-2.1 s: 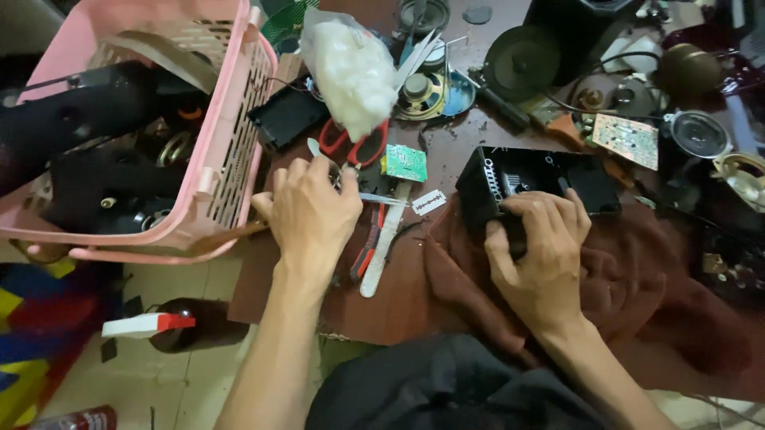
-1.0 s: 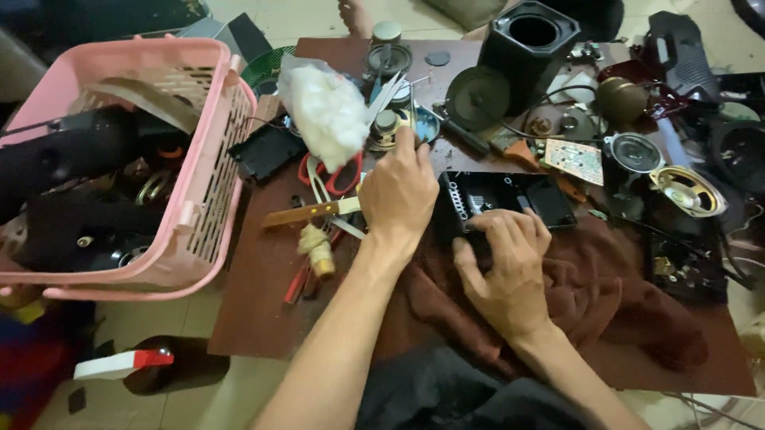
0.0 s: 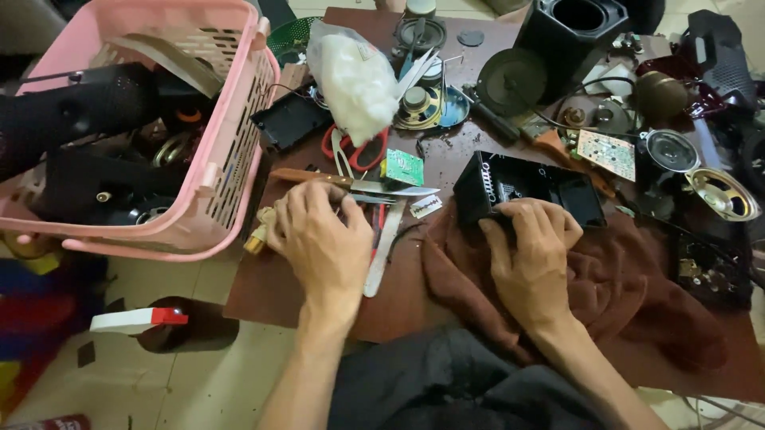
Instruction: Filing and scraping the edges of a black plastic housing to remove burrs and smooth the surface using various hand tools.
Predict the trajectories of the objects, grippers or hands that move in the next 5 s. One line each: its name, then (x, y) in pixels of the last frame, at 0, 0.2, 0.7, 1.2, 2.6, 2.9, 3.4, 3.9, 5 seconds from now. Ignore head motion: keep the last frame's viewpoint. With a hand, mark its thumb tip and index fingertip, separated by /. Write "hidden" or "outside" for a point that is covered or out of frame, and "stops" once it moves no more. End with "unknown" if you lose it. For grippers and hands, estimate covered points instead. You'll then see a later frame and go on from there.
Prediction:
small folded sandpaper piece: (433, 212) (428, 211) hidden hidden (445, 226) (445, 230) hidden hidden hidden
left hand: (349, 202)/(337, 196) (443, 215)/(439, 208) (463, 222)/(470, 217) (478, 212)/(483, 212) (462, 228)/(459, 227) (460, 227)/(460, 222) (458, 224)/(467, 218) (468, 225)/(476, 217) (461, 226)/(468, 218)

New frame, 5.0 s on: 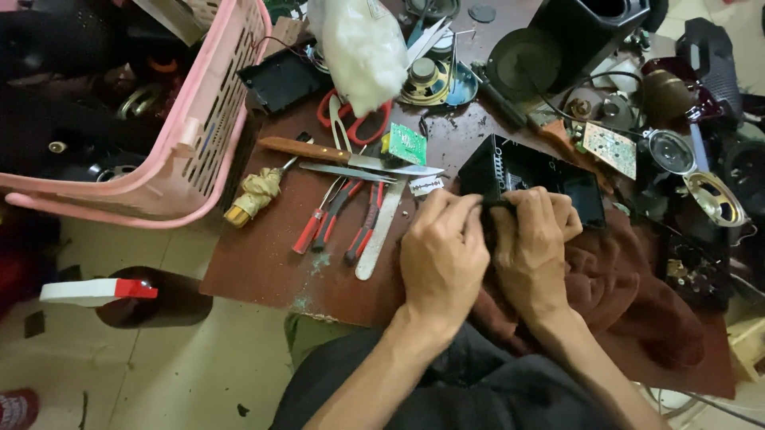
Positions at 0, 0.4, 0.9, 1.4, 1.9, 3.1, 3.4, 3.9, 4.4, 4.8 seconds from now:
left hand: (473, 209)/(481, 202) (484, 206)/(493, 200) (491, 204)/(496, 197) (493, 206)/(497, 196) (491, 205)/(497, 196) (496, 203)/(501, 190) (491, 208)/(497, 194) (485, 204)/(494, 195) (483, 206)/(490, 194) (479, 201)/(491, 194)

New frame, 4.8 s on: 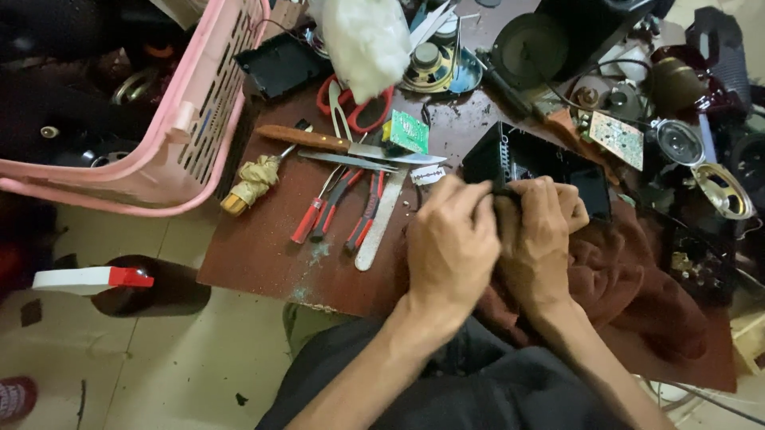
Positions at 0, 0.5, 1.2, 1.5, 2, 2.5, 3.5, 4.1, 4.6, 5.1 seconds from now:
black plastic housing: (534, 173) (536, 173) (537, 171) (535, 174) (537, 173) (554, 167) (551, 174) (553, 178) stops
small folded sandpaper piece: hidden hidden hidden hidden hidden (458, 174) hidden (483, 186) (491, 186) hidden
left hand: (482, 195)/(494, 189) (488, 197)/(496, 189) (487, 199)/(495, 192) (494, 200)/(502, 189) (485, 201)/(495, 190) (459, 186)/(467, 179) (502, 194)/(499, 176) (484, 181)/(493, 174) (505, 185)/(501, 171) (477, 170)/(486, 166)
right hand: (501, 193)/(503, 193) (499, 196)/(506, 193) (496, 196)/(505, 193) (496, 198)/(507, 196) (500, 196)/(506, 193) (517, 192)/(541, 205) (517, 203)/(536, 215) (506, 207)/(527, 218) (506, 205)/(525, 214) (504, 202)/(525, 212)

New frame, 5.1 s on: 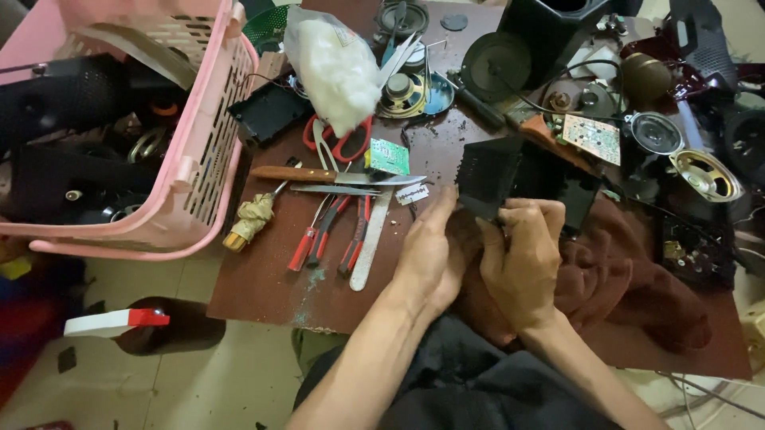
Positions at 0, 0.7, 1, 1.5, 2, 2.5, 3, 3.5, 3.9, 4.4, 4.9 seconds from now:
left hand: (453, 185)/(467, 179) (479, 184)/(478, 174) (470, 181)/(475, 172) (463, 190)/(471, 181) (486, 196)/(478, 180) (476, 187)/(479, 185) (513, 233)/(498, 193) (491, 219)/(489, 209) (487, 213)/(490, 199) (478, 210)/(475, 211) (480, 206)/(477, 199)
right hand: (480, 212)/(501, 220) (487, 208)/(507, 216) (486, 207)/(508, 216) (488, 209)/(506, 218) (490, 206)/(509, 216) (494, 205)/(504, 216) (502, 217)/(505, 202) (494, 207)/(497, 207) (488, 206)/(495, 208) (487, 206)/(493, 211) (481, 209)/(489, 210)

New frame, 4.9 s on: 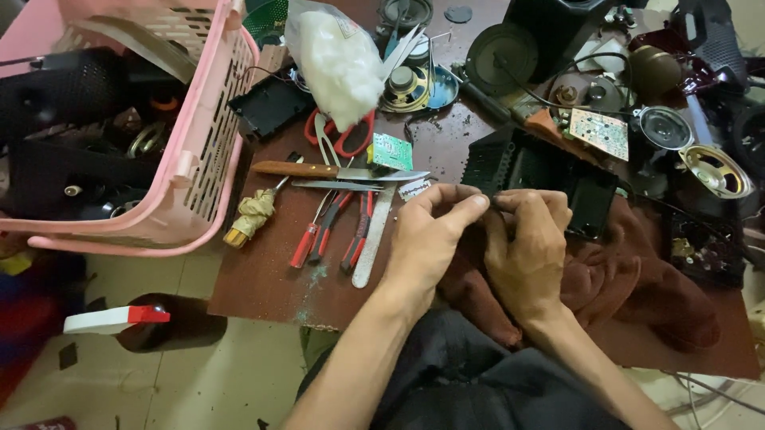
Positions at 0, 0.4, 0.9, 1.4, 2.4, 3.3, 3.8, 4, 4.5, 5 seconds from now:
thin pointed metal file: (337, 185) (337, 185) (348, 188) (347, 191) (417, 209) (413, 210) (419, 208) (409, 207) (423, 183) (408, 192)
left hand: (486, 203)/(482, 196) (450, 192)/(455, 192) (359, 184)/(353, 184) (361, 199)/(333, 187) (455, 208)/(456, 202) (453, 205)/(455, 203) (453, 205)/(455, 205) (451, 207)/(451, 205) (459, 201)/(461, 198) (448, 200)/(447, 196)
right hand: (486, 205)/(494, 206) (479, 207)/(482, 204) (470, 206)/(482, 206) (470, 207)/(482, 206) (466, 213)/(481, 213) (472, 216)/(481, 213) stops

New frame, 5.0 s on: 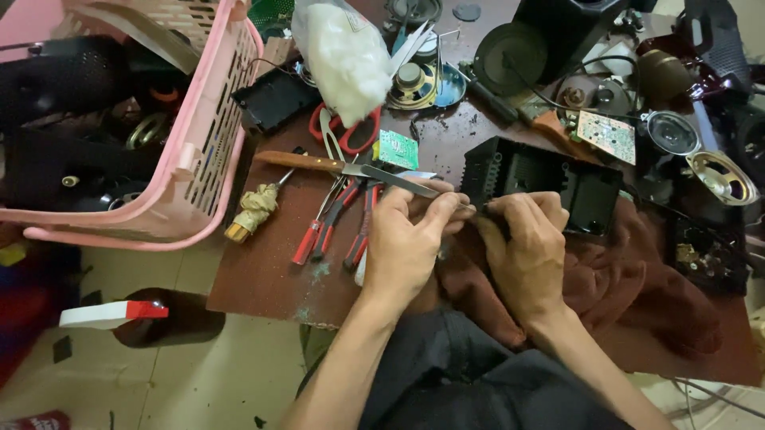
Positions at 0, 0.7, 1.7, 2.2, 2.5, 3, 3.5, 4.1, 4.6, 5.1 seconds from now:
thin pointed metal file: (415, 188) (417, 189) (416, 184) (437, 171) (422, 178) (441, 163) (429, 168) (453, 157) (428, 169) (405, 183)
left hand: (455, 197)/(454, 193) (460, 198)/(460, 197) (455, 194)/(454, 189) (466, 194)/(466, 192) (460, 193)/(460, 190) (475, 189)/(474, 189) (465, 189)/(463, 185) (468, 190)/(473, 189) (464, 191)/(461, 188) (444, 193)/(443, 191)

